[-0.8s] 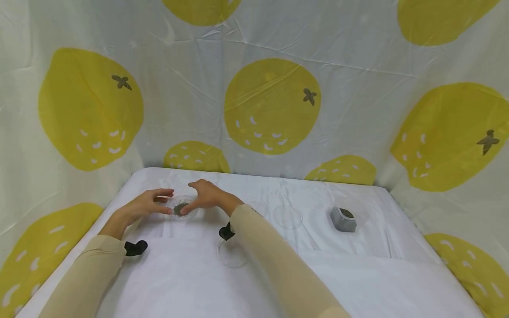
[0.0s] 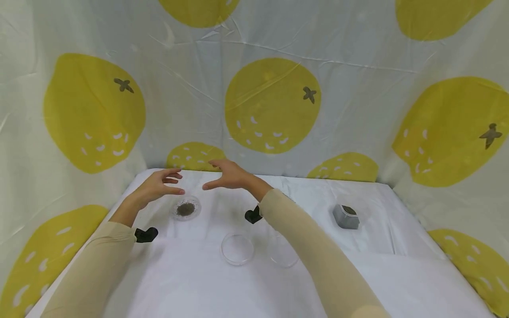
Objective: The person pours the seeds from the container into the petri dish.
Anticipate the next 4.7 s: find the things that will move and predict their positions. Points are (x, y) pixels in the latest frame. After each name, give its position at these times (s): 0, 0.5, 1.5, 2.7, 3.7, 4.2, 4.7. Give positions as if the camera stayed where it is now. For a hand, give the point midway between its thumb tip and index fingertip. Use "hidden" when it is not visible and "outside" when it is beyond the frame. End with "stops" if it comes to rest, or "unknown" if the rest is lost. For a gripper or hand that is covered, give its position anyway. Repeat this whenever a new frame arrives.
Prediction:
left hand: (187, 180) (199, 178) (238, 181) (256, 206) stops
right hand: (210, 175) (234, 169) (273, 167) (351, 183) (360, 211) (360, 210) (361, 204)

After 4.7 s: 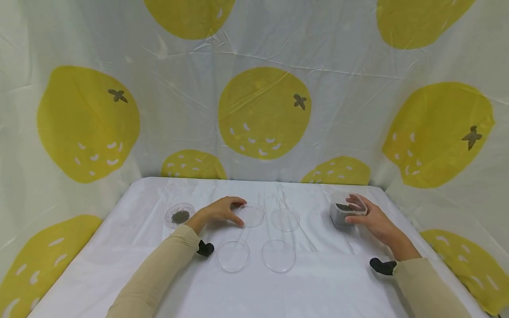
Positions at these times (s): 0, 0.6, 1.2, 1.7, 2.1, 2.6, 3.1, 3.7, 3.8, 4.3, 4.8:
clear plastic seed container: (346, 211) (331, 204) (313, 199) (301, 199) (291, 200) (282, 203) (276, 204) (273, 204) stops
right hand: (353, 207) (337, 200) (319, 196) (307, 195) (298, 197) (288, 199) (282, 198) (277, 200) (277, 200) stops

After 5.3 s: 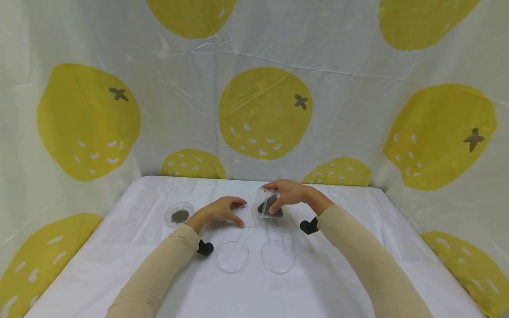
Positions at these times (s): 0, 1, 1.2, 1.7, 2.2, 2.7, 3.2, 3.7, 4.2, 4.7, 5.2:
clear plastic seed container: (269, 203) (268, 203) (267, 204) (268, 204) (268, 203) (269, 203) (268, 202) (269, 200) (272, 197) (282, 193) (311, 198)
right hand: (271, 200) (268, 201) (268, 200) (269, 200) (268, 200) (273, 198) (275, 197) (280, 198) (283, 194) (294, 191) (323, 197)

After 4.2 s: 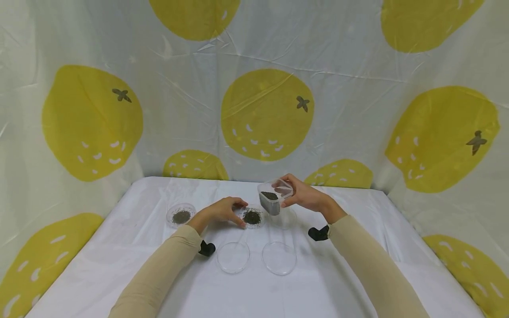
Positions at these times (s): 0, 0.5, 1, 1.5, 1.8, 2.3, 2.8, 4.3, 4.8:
clear plastic seed container: (274, 198) (284, 195) (312, 199) (340, 212) (347, 217) stops
right hand: (285, 195) (296, 193) (324, 199) (352, 210) (361, 217) (361, 221) (361, 219) (320, 192) (301, 203)

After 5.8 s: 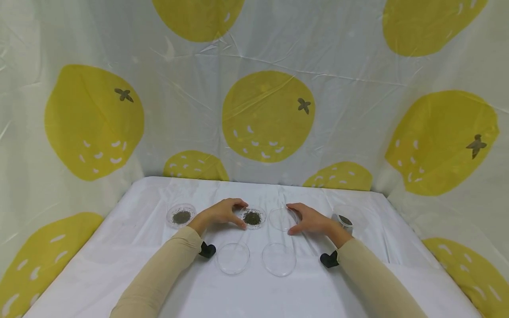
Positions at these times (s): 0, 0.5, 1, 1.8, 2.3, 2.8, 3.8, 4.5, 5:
clear petri dish lid: (282, 219) (282, 218) (280, 215) (276, 208) (268, 206) (258, 206) (253, 213) stops
right hand: (293, 219) (291, 219) (287, 212) (281, 208) (276, 207) (271, 208) (259, 214) stops

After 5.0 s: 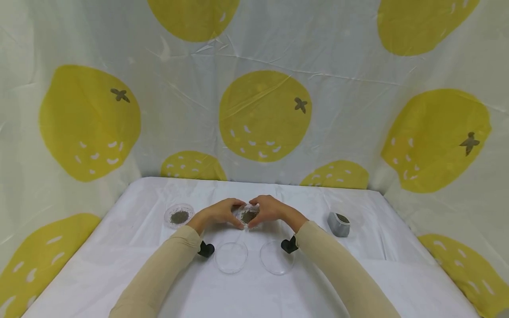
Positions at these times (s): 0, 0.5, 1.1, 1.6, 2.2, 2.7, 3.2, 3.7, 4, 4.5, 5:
left hand: (250, 216) (250, 216) (248, 216) (244, 209) (228, 217) (218, 248) (221, 255) (226, 258) stops
right hand: (253, 215) (253, 215) (255, 213) (265, 206) (297, 202) (330, 204) (351, 204) (360, 216) (355, 220) stops

